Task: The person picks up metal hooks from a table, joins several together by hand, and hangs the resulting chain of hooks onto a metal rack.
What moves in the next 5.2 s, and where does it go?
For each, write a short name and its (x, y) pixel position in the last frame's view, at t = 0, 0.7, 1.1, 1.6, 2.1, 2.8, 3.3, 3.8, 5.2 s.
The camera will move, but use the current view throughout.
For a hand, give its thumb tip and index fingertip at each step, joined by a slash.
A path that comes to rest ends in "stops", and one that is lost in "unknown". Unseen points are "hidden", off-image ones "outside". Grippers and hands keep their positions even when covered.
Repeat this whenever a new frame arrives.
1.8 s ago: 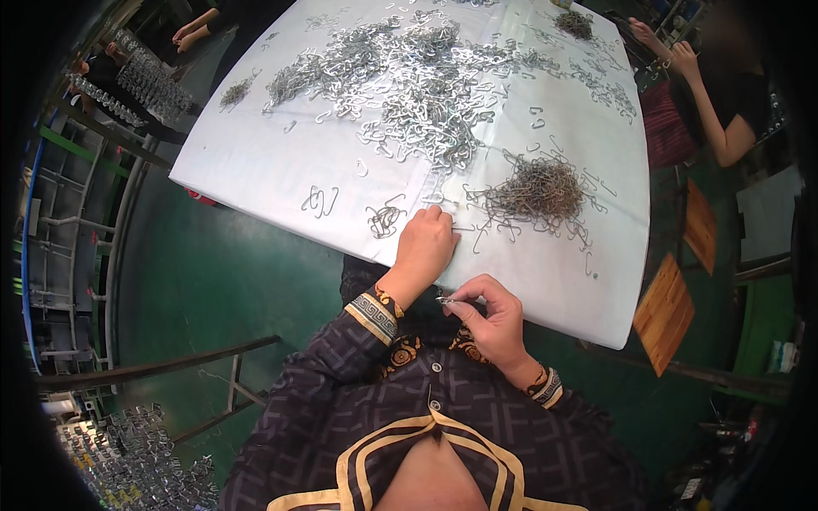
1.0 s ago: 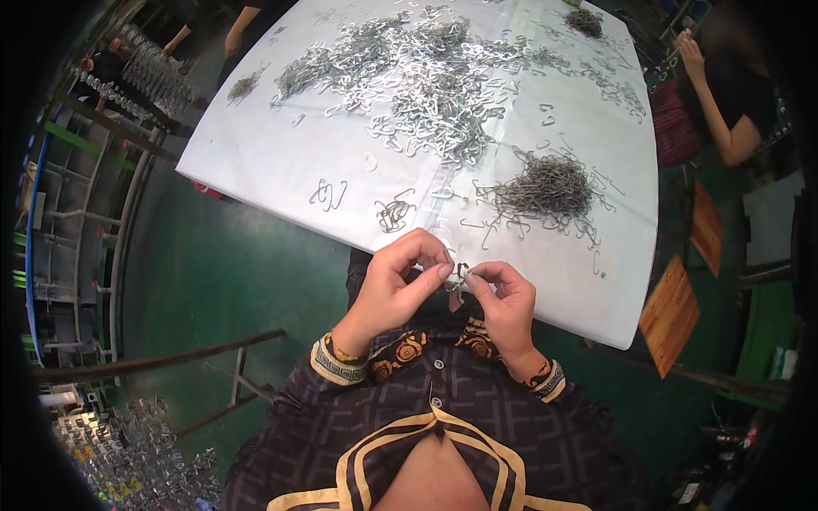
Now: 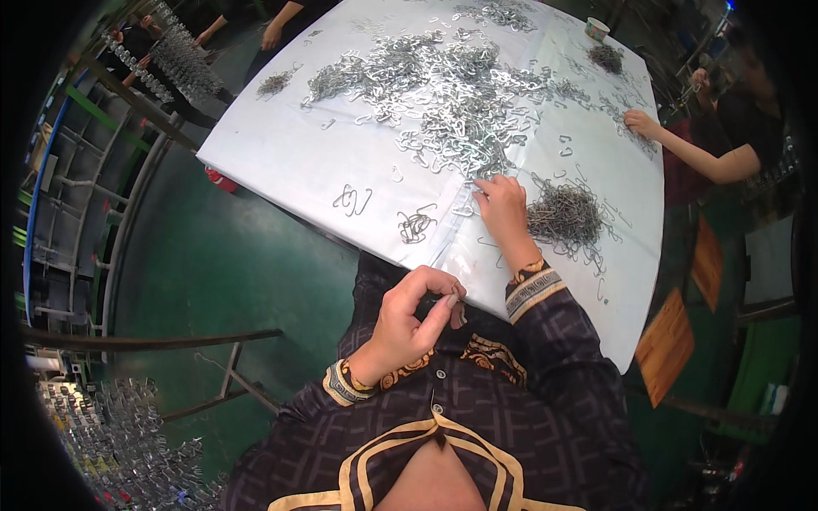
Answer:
long chain of metal hooks: (458, 304) (454, 305) (460, 310) (457, 319) (454, 319) (452, 314) (457, 299) (449, 285) (176, 489)
flat silver hook: hidden (490, 195) (472, 275) (471, 304) hidden hidden hidden hidden hidden
thin dark wire hook: hidden hidden hidden hidden hidden (470, 248) (443, 294) hidden hidden
left hand: (451, 299)/(452, 295) (443, 302)/(444, 297) (456, 304)/(456, 300) (457, 321)/(459, 312) (479, 250)/(478, 248) (467, 251)/(464, 252) (438, 307)/(436, 303) (420, 292)/(420, 286) unknown
right hand: (475, 196)/(476, 185) (492, 186)/(491, 187) (477, 266)/(474, 262) (473, 306)/(476, 295) (465, 318)/(470, 307) (460, 312)/(464, 301) (446, 305)/(452, 298) (451, 291)/(460, 281) (437, 252)/(431, 215)

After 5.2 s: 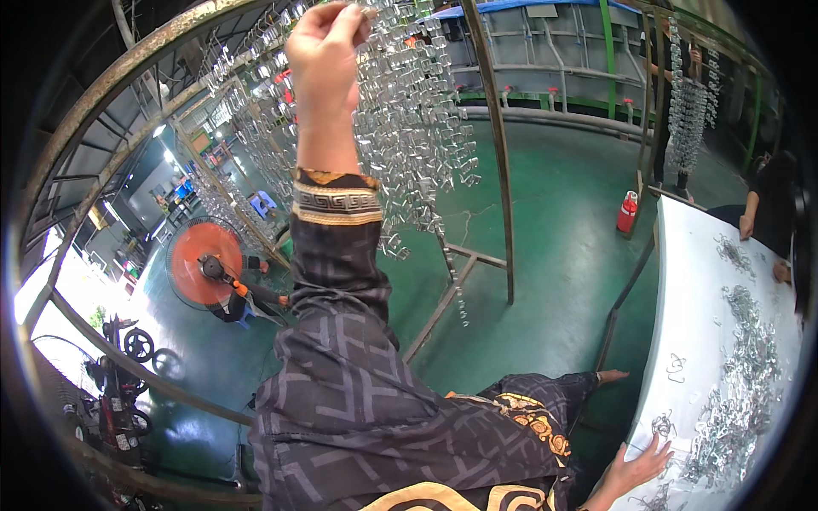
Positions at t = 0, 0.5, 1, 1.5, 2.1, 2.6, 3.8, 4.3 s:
long chain of metal hooks: (428, 211) (337, 245) (340, 248) (365, 257) (365, 257) (365, 257) (365, 257) hidden
short chain of metal hooks: hidden hidden hidden hidden hidden hidden (409, 309) (440, 321)
left hand: (351, 6)/(351, 3) (235, 33)/(233, 33) (224, 29)/(225, 31) (199, 60)/(196, 64) (338, 306)/(338, 295) (407, 297)/(404, 287) (402, 297)/(403, 294) (437, 304)/(438, 302)

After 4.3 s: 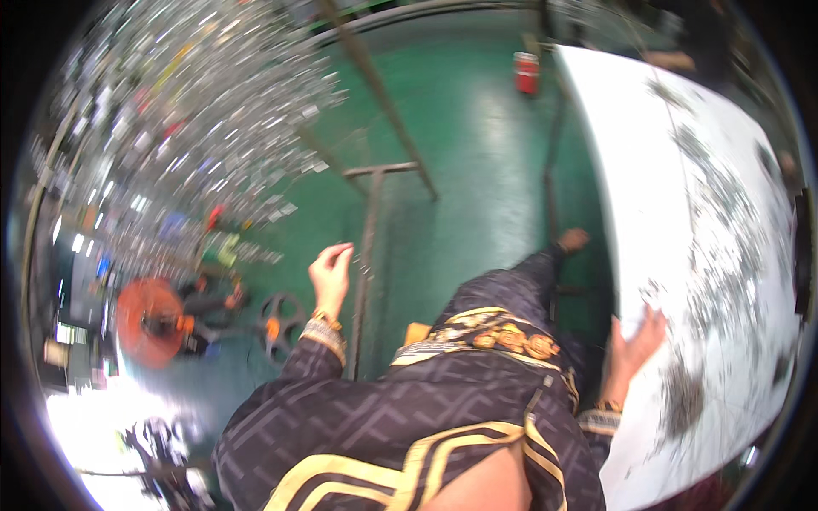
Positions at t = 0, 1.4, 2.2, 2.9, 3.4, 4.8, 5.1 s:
short chain of metal hooks: (362, 264) (587, 312) (586, 324) (586, 329) (590, 332) (603, 339) (594, 348)
flat silver hook: hidden (688, 332) (670, 343) (671, 340) (670, 340) (603, 344) hidden
left hand: (350, 250)/(350, 247) (586, 308)/(592, 306) (585, 320)/(591, 318) (586, 323)/(591, 322) (587, 330)/(592, 328) (601, 328)/(609, 326) (641, 360)/(643, 357)
right hand: (620, 322)/(650, 305) (681, 333)/(684, 334) (670, 343)/(672, 345) (661, 344)/(672, 340) (662, 345)/(668, 346) (601, 353)/(606, 352) (592, 357)/(599, 359)

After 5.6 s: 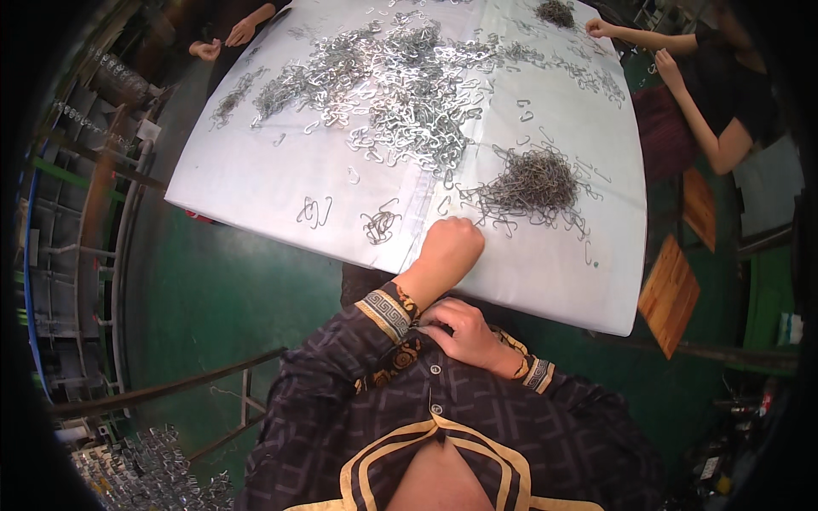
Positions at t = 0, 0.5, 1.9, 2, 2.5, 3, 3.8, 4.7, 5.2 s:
short chain of metal hooks: (417, 327) (411, 296) (404, 296) (409, 295) (407, 299) (416, 300) (411, 315) (407, 314) (414, 300)
thin dark wire hook: (481, 224) (392, 296) hidden hidden hidden hidden hidden hidden hidden
flat silver hook: (445, 206) (445, 206) (412, 255) (410, 269) (407, 283) (417, 282) hidden hidden hidden
thin dark wire hook: hidden hidden hidden hidden hidden hidden hidden (464, 211) (420, 250)
left hand: (462, 244)/(460, 244) (392, 300)/(386, 298) (399, 299)/(397, 298) (402, 299)/(399, 297) (405, 309)/(402, 304) (410, 309)/(409, 303) (466, 234)/(480, 225) (461, 208)/(460, 205) (421, 241)/(418, 241)
right hand: (424, 330)/(427, 322) (420, 302)/(423, 296) (414, 254)/(414, 247) (410, 268)/(409, 262) (409, 287)/(408, 278) (413, 287)/(414, 280) (413, 318)/(414, 309) (409, 318)/(408, 310) (415, 305)/(417, 298)

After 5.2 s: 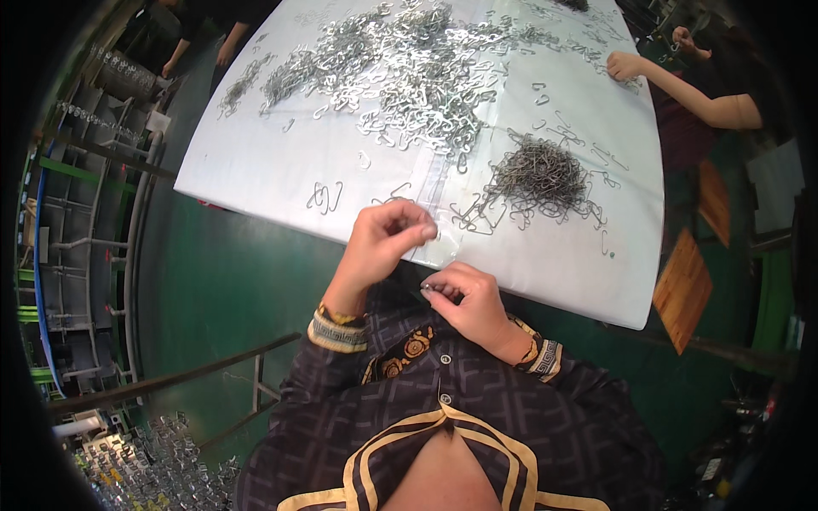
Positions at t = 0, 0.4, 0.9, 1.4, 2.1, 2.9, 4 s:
short chain of metal hooks: (426, 287) (422, 286) (407, 285) (404, 287) (411, 288) (413, 292) (406, 283)
thin dark wire hook: (432, 236) (414, 281) hidden hidden hidden hidden hidden
flat silver hook: hidden hidden hidden hidden hidden (478, 151) (404, 272)
left hand: (433, 227)/(430, 227) (411, 287)/(408, 284) (396, 276)/(394, 273) (399, 279)/(397, 277) (402, 284)/(400, 281) (403, 288)/(401, 287) (410, 289)/(403, 286)
right hand: (426, 293)/(428, 286) (423, 290)/(421, 280) (476, 201)/(491, 167) (462, 132)/(473, 107) (451, 118)/(447, 91) (477, 158)/(480, 152) (404, 278)/(393, 269)

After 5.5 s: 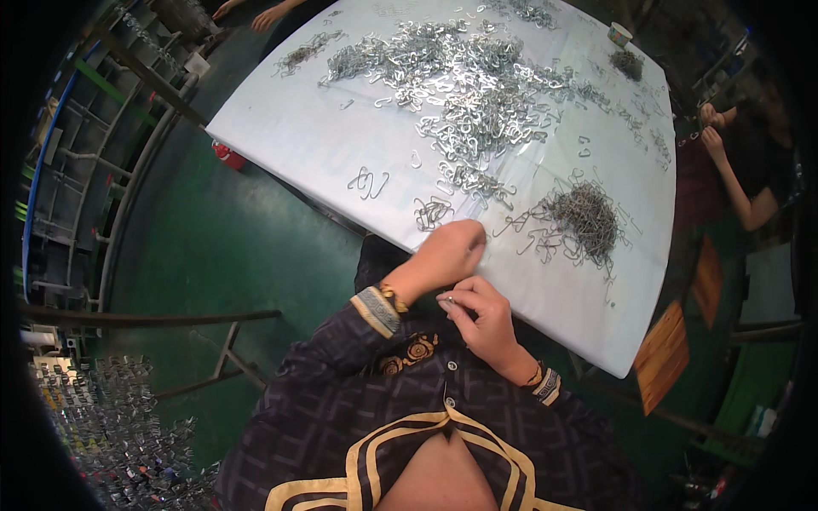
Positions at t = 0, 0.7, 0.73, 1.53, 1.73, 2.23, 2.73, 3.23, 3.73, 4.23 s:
short chain of metal hooks: (446, 301) (441, 290) (441, 290) (434, 286) (436, 287) (451, 280) (452, 291) (453, 307) (452, 303) (446, 297)
thin dark wire hook: (483, 245) (434, 280) (435, 280) hidden hidden hidden hidden hidden hidden hidden
flat silver hook: hidden hidden hidden (509, 201) (511, 197) (460, 267) hidden hidden hidden hidden
thin dark wire hook: hidden hidden hidden (499, 230) (499, 230) (499, 230) (499, 230) (492, 228) (484, 226) (466, 228)
left hand: (476, 248)/(475, 244) (431, 286)/(429, 284) (431, 286)/(429, 284) (426, 282)/(426, 277) (427, 283)/(428, 278) (441, 280)/(444, 275) (440, 282)/(443, 274) (494, 233)/(491, 232) (473, 234)/(468, 232) (461, 235)/(464, 225)
right hand: (443, 305)/(442, 298) (439, 295)/(440, 286) (439, 295)/(440, 286) (506, 206)/(511, 201) (510, 202)/(513, 198) (468, 266)/(471, 263) (448, 295)/(455, 293) (447, 308)/(457, 307) (443, 306)/(453, 304) (439, 301)/(449, 299)

